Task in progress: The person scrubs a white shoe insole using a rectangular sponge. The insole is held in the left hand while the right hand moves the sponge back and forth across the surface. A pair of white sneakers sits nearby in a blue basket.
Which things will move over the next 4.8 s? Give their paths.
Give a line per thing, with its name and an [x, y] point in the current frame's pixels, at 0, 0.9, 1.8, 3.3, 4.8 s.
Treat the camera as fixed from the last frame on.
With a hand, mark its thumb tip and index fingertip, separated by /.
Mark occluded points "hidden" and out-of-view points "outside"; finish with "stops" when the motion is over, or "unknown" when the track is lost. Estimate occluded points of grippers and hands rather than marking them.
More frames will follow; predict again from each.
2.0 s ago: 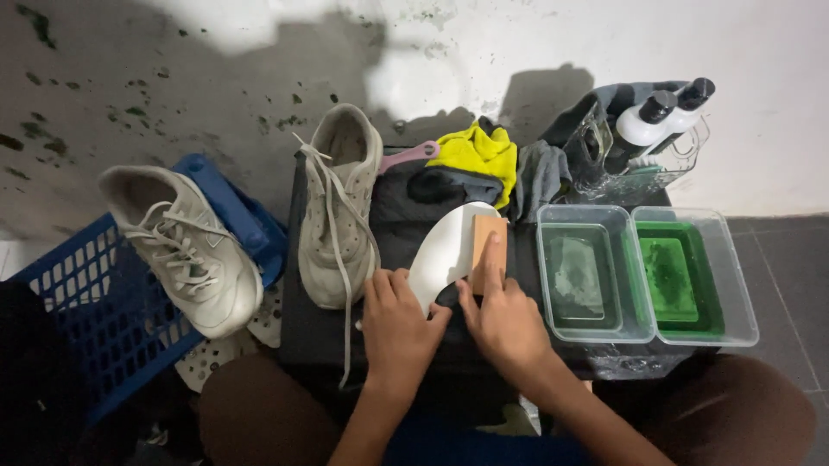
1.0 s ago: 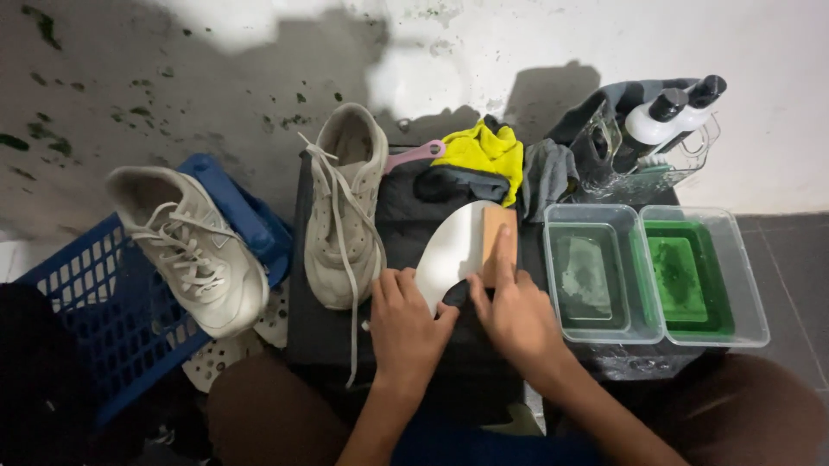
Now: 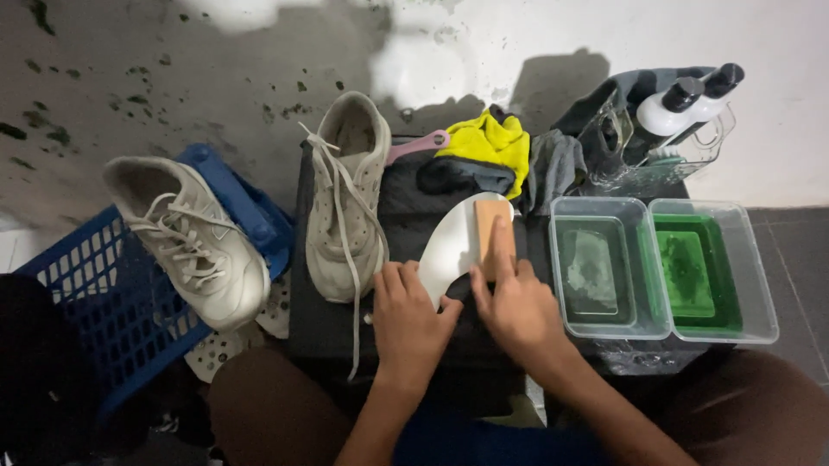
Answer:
rectangular tan wooden scrub brush: [495, 237] [484, 231] [488, 231] [469, 229] [464, 240]
right hand: [474, 271]/[505, 219] [476, 267]/[491, 221] [473, 272]/[491, 221] [473, 272]/[475, 231] [467, 279]/[466, 233]

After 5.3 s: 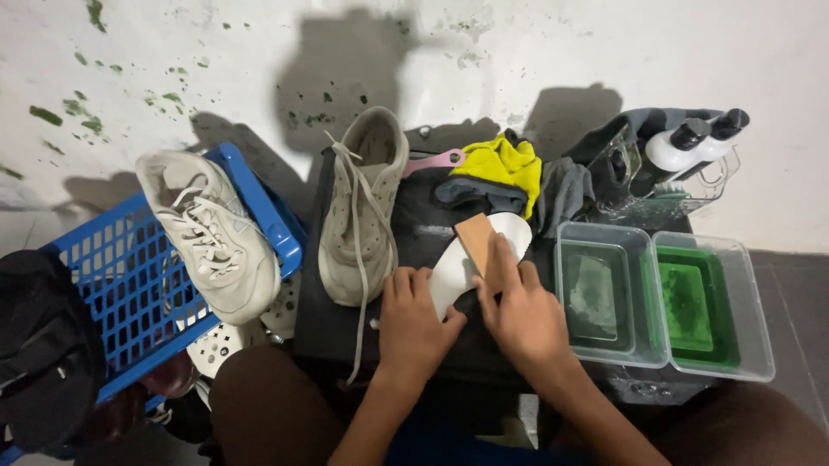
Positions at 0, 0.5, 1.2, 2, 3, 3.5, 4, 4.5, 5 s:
rectangular tan wooden scrub brush: [486, 251] [472, 254] [477, 255] [482, 254] [465, 264] [502, 243] [493, 250] [484, 258] [484, 251]
right hand: [475, 286]/[492, 241] [474, 285]/[482, 241] [473, 289]/[486, 243] [474, 291]/[489, 244] [469, 294]/[482, 248] [486, 277]/[510, 234] [484, 281]/[514, 237] [476, 293]/[497, 246] [480, 289]/[494, 242]

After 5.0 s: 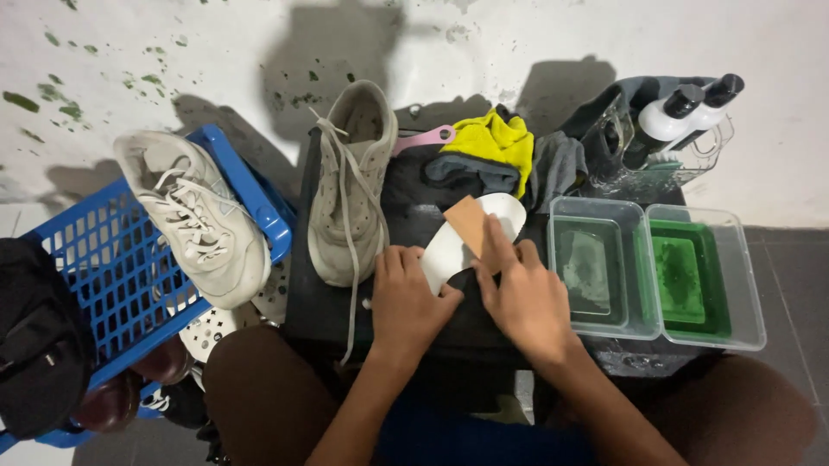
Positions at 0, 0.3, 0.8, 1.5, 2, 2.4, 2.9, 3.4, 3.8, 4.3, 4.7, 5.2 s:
white shoe insole: [444, 252] [444, 249] [442, 249] [439, 253] [436, 243] [442, 230] [442, 227] [449, 228] [452, 228] [447, 233] stops
rectangular tan wooden scrub brush: [477, 230] [474, 232] [469, 239] [459, 257] [491, 217] [489, 222] [492, 218] [457, 248] [464, 239] [450, 250] [472, 231] [451, 255]
left hand: [441, 290]/[422, 258] [441, 288]/[421, 255] [440, 288]/[413, 240] [442, 288]/[416, 244] [440, 275]/[415, 238] [439, 265]/[420, 229] [424, 292]/[405, 245] [438, 285]/[413, 249] [438, 283]/[412, 249] [437, 290]/[413, 255] [433, 293]/[425, 269] [431, 300]/[422, 277]
right hand: [473, 269]/[487, 221] [469, 271]/[485, 223] [473, 276]/[478, 227] [471, 290]/[471, 240] [497, 245]/[516, 219] [489, 249]/[514, 218] [489, 247]/[518, 211] [467, 278]/[473, 230] [471, 274]/[481, 230] [465, 285]/[473, 237] [472, 269]/[489, 225] [452, 288]/[461, 233]

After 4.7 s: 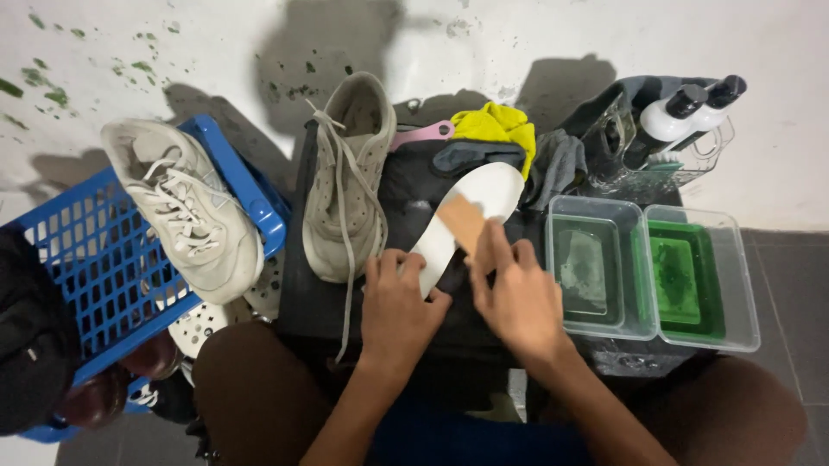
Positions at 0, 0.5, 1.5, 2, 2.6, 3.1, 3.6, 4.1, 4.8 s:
white shoe insole: [444, 233] [443, 234] [440, 234] [441, 234] [439, 239] [434, 249] [430, 254] stops
rectangular tan wooden scrub brush: [470, 229] [449, 253] [488, 240] [478, 249] [477, 251] [505, 233] [509, 227] [508, 221] [494, 225]
left hand: [430, 291]/[422, 267] [427, 298]/[418, 275] [426, 300]/[415, 279] [426, 300]/[414, 280] [423, 305]/[413, 283] [414, 316]/[407, 287] [406, 318]/[406, 277] stops
right hand: [470, 268]/[488, 223] [449, 286]/[459, 231] [464, 270]/[505, 226] [453, 274]/[498, 233] [451, 276]/[504, 233] [463, 267]/[517, 224] [477, 257]/[528, 217] [483, 253]/[526, 209] [476, 259]/[507, 206]

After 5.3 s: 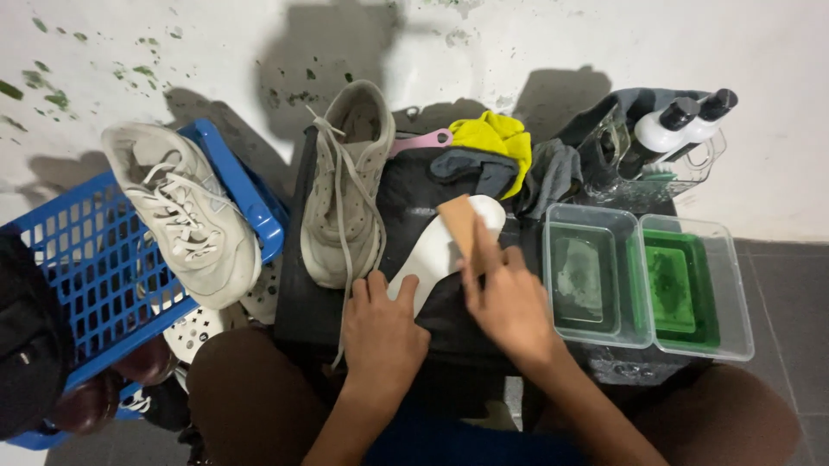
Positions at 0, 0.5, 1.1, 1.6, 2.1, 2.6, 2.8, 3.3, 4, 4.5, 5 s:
rectangular tan wooden scrub brush: [468, 233] [447, 246] [461, 242] [472, 234] [453, 246] [470, 236] [455, 247] [472, 239] [454, 244] [464, 244] [473, 234]
left hand: [405, 325]/[407, 284] [411, 329]/[408, 284] [412, 323]/[408, 287] [418, 320]/[410, 282] [424, 305]/[411, 287] [434, 288]/[419, 259] [435, 289]/[418, 259] [434, 288]/[418, 258] [435, 288]/[418, 248] stops
right hand: [465, 265]/[483, 215] [452, 274]/[463, 223] [456, 275]/[476, 223] [467, 268]/[478, 218] [457, 278]/[465, 230] [467, 271]/[479, 223] [455, 281]/[472, 237] [460, 275]/[484, 230] [455, 278]/[471, 232] [459, 281]/[475, 233] [469, 267]/[485, 223]

